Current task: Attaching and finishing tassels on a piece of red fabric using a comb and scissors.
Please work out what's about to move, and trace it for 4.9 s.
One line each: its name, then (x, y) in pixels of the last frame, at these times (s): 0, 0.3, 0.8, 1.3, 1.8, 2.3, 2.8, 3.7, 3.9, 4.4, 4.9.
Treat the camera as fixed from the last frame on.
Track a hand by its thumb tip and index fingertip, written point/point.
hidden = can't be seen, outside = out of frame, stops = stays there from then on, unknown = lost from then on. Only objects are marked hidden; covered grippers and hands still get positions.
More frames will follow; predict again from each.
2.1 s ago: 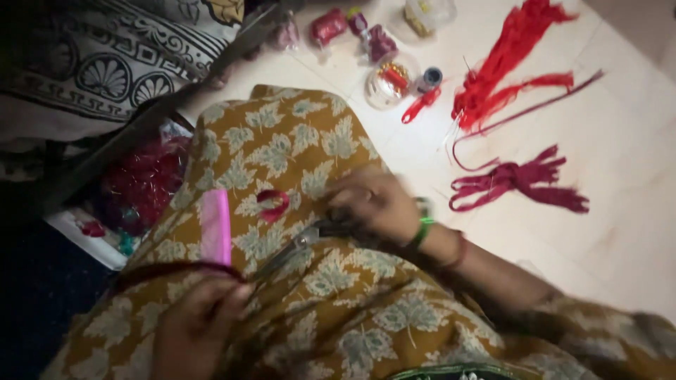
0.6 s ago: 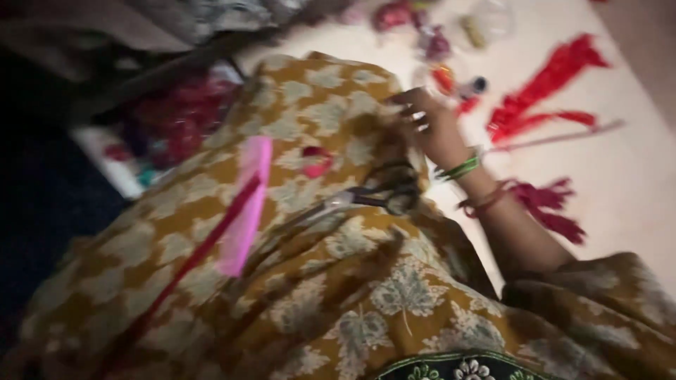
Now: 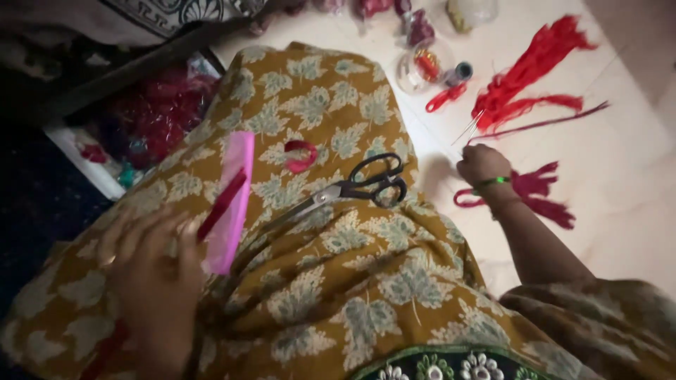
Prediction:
long maroon thread bundle: (201, 232) (169, 258) (123, 335) stops
maroon thread strand with needle: (528, 127) (472, 121) (264, 129) (13, 131) outside outside outside outside hidden hidden (65, 200)
left hand: (183, 234)/(176, 229) (193, 238)/(189, 226) (269, 171)/(258, 183) outside outside outside outside/(53, 168) outside outside outside outside
right hand: (464, 160)/(466, 159) (495, 108)/(486, 96) outside (133, 86)/(118, 81) (20, 124)/(3, 138) (48, 116)/(36, 126) outside outside unknown

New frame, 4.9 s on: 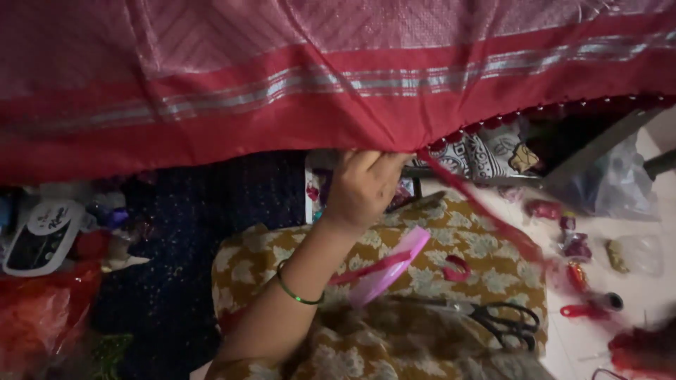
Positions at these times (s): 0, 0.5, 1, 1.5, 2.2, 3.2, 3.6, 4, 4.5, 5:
pink comb: (389, 266) (389, 266) (389, 266) (380, 259) (434, 262) (478, 170) (453, 233) (407, 255) stops
maroon thread strand with needle: (475, 203) (401, 159) (397, 167) (384, 153) (377, 179) (386, 169) (385, 192) (402, 156) (395, 186) (388, 198)
red fabric with silver stripes: (327, 76) (326, 76) (159, 156) (227, 139) (302, 120) (318, 82) (322, 76) (330, 58) (352, 68) (344, 71)
left hand: (404, 156)/(407, 141) (396, 161)/(404, 156) (395, 134)/(399, 130) (390, 125)/(399, 125) (401, 134)/(402, 136) (394, 146)/(401, 151) (396, 143)/(403, 146) (401, 166)/(414, 172) (401, 167)/(410, 167) (403, 164)/(404, 159)
right hand: (542, 362)/(504, 353) (437, 137)/(411, 134) (412, 174)/(415, 167) (384, 288)/(369, 280) (431, 284)/(408, 263) (430, 196)/(425, 173) (421, 258)/(407, 243) (438, 141)/(415, 151) (412, 174)/(398, 182) (589, 45)/(579, 33)

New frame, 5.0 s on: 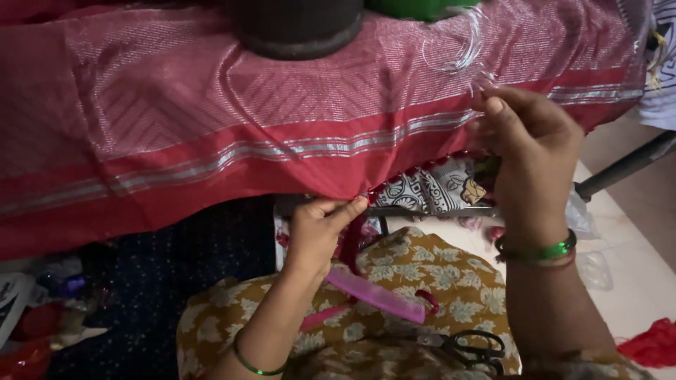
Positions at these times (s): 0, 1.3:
maroon thread strand with needle: (352, 237) (359, 210)
red fabric with silver stripes: (301, 125) (282, 131)
left hand: (362, 205)/(364, 200) (351, 191)/(362, 189)
right hand: (496, 103)/(488, 93) (457, 305)/(454, 300)

